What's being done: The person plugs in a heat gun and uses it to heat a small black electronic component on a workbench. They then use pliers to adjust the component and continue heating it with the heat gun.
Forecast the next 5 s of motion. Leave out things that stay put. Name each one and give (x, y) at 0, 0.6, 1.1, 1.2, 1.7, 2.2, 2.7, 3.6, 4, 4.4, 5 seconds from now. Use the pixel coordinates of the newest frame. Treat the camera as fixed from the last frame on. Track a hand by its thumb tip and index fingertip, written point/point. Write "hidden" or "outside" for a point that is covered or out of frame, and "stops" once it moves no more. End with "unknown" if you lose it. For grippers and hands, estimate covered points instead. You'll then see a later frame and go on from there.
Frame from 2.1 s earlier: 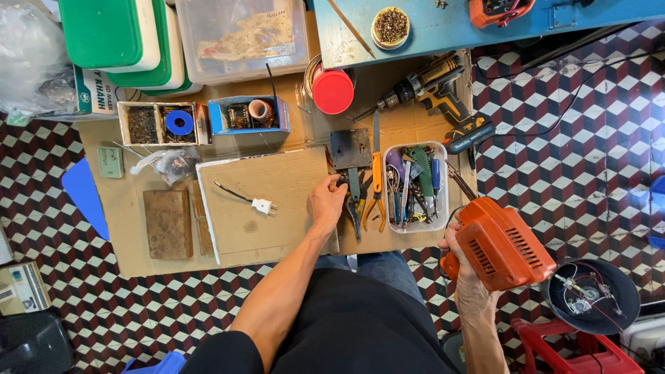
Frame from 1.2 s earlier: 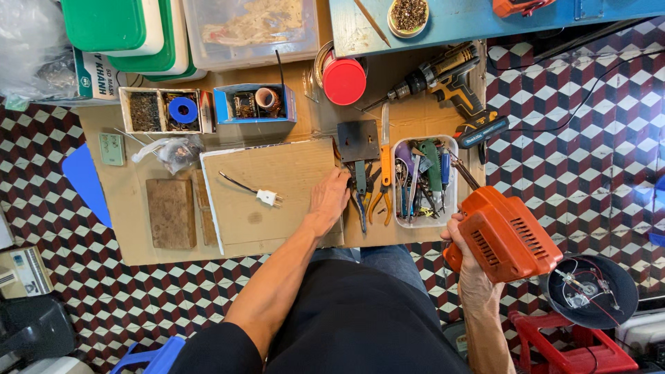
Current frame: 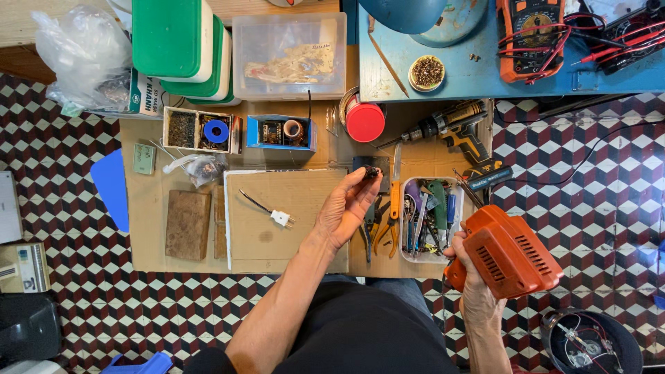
orange soldering gun: (506, 251) (500, 236) (497, 224) (496, 222) (492, 218) (487, 212) (488, 204) stops
small black switch component: (371, 172) (367, 162) (361, 156) (358, 156) (361, 153) (371, 89) (371, 80) (368, 80) (371, 81) (374, 80) (382, 82)
left hand: (359, 175)/(366, 171) (356, 165)/(362, 159) (344, 154)/(352, 155) (344, 154)/(352, 154) (347, 150)/(355, 149) (356, 84)/(368, 76) (361, 68)/(369, 65) (357, 66)/(366, 62) (360, 65)/(369, 62) (361, 67)/(372, 64) (370, 68)/(380, 56)
right hand: (457, 246)/(468, 228) (451, 234)/(461, 218) (453, 225)/(465, 206) (452, 225)/(467, 204) (446, 218)/(455, 203) (450, 209)/(465, 193) (449, 203)/(457, 193) (444, 195)/(460, 178) (461, 191)/(467, 173) (460, 194)/(471, 176) (448, 200)/(464, 182)

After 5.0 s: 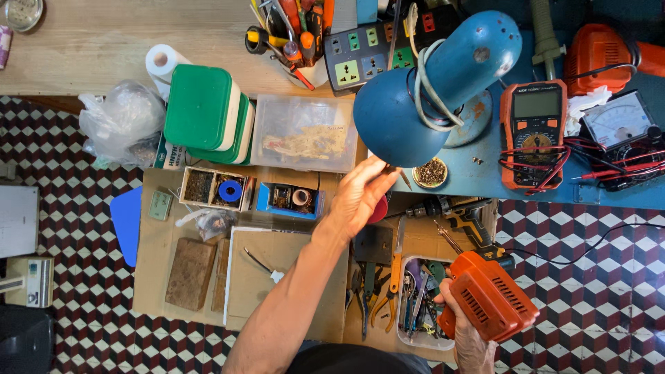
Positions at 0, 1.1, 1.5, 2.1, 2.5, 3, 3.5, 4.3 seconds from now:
orange soldering gun: (488, 297) (490, 322) (493, 361) outside outside outside (483, 360) (454, 300)
small black switch component: (390, 168) (413, 151) stops
dark square plate: (373, 244) (373, 244) (373, 244) (373, 244) (356, 246) (333, 264) stops
left hand: (377, 162)/(388, 150) (291, 278)/(291, 272) (349, 309)/(354, 288) (373, 259)/(371, 252) (342, 250)/(344, 252) (314, 275)/(316, 277) (312, 281)/(306, 265) (337, 290)/(334, 270)
right hand: (448, 290)/(466, 273) (427, 325)/(439, 305) (438, 357)/(445, 345) outside outside outside/(458, 371) (461, 372)/(480, 372) (452, 329)/(485, 309)

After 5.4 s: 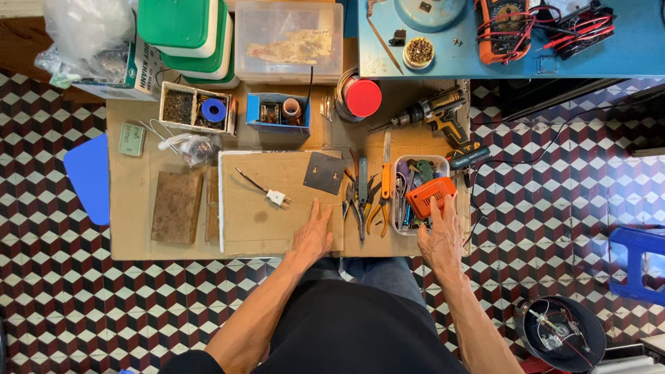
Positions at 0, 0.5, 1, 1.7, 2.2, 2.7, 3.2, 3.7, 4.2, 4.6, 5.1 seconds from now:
white plug with short wire: (275, 197) (275, 197) (275, 197) (275, 197) (275, 197) (275, 197) (275, 197) (275, 197) (275, 197) (275, 197) (269, 184)
left hand: (332, 234)/(331, 198) (327, 252)/(316, 219) (315, 252)/(298, 226) (326, 247)/(311, 224) (341, 242)/(340, 224) (364, 230)/(359, 233) (363, 247)/(356, 243) (484, 334)/(485, 309) (483, 318)/(486, 293) (360, 254)/(362, 257) (270, 176)/(254, 183)
right hand: (422, 224)/(435, 193) (427, 232)/(449, 197) (425, 228)/(437, 194) (436, 241)/(449, 205) (455, 262)/(481, 240) (457, 275)/(486, 251) (455, 279)/(480, 254) (399, 271)/(405, 246) (399, 271)/(403, 247) (398, 230)/(401, 229) (367, 229)/(371, 206)

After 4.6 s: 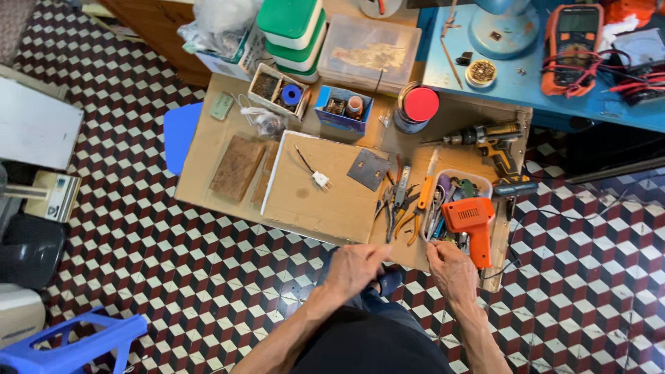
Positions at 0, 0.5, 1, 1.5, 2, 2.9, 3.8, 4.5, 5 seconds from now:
orange soldering gun: (471, 218) (471, 218) (471, 218) (471, 218) (471, 218) (464, 242) (502, 300) (485, 310) (485, 321)
dark square plate: (369, 169) (369, 169) (369, 169) (369, 169) (369, 169) (369, 169) (377, 182) (356, 180) (432, 215)
white plug with short wire: (320, 179) (323, 179) (293, 174) (269, 157) (246, 139) stops
left hand: (385, 250)/(386, 257) (322, 166)/(306, 169) (283, 157)/(276, 153) (246, 104)/(235, 94) (363, 119)/(367, 109) (386, 160)/(381, 124) (381, 199)/(369, 162) (345, 175)/(344, 180) (421, 215)/(417, 216)
right hand: (428, 245)/(431, 247) (398, 237)/(406, 218) (370, 215)/(379, 201) (374, 215)/(385, 201) (407, 224)/(418, 215) (470, 261)/(505, 242) (478, 293)/(525, 299) (463, 309)/(511, 309) (471, 314)/(511, 323)

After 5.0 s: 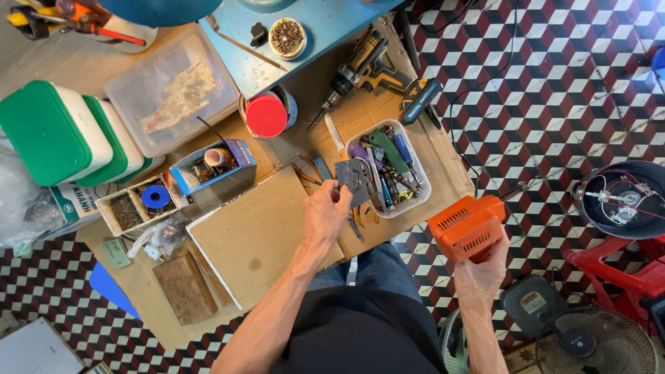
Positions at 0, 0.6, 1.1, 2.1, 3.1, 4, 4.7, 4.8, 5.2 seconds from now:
orange soldering gun: (468, 229) (457, 223) (448, 229) (533, 127) (547, 79) (452, 132) (375, 58) (374, 60) (379, 64)
dark square plate: (353, 181) (369, 165) (378, 162) stops
small black electronic component: hidden hidden hidden hidden (324, 63) (246, 124) (254, 64) (262, 60) (271, 54)
left hand: (344, 188)/(344, 188) (377, 179)/(351, 146) (383, 174)/(357, 139) outside (302, 51)/(318, 44) (238, 132)/(242, 109) (242, 68)/(248, 60) (248, 63)/(256, 59) (259, 56)/(268, 55)
right hand: (451, 239)/(488, 218) (444, 241)/(478, 218) (439, 249)/(470, 224) (531, 128)/(564, 84) (561, 32)/(483, 67) (394, 147)/(403, 125) (338, 77)/(345, 78) (336, 79)/(342, 73) (341, 84)/(345, 78)

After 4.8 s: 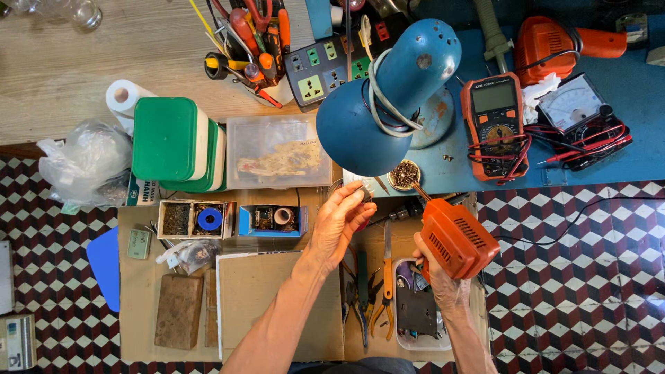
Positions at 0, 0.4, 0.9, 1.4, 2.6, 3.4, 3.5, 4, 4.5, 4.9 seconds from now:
small black electronic component: (367, 192) (375, 189) hidden hidden hidden hidden hidden (385, 188) stops
left hand: (357, 193)/(361, 185) (367, 189)/(371, 185) (372, 187)/(375, 183) (375, 187)/(380, 180) (380, 191)/(385, 182) (382, 195)/(382, 190) (383, 196)/(382, 190) (383, 194)/(385, 186) stops
right hand: (420, 239)/(427, 236) (419, 237)/(424, 234) (422, 241)/(427, 238) (423, 237)/(428, 226) (426, 235)/(431, 221) (416, 246)/(421, 234) stops

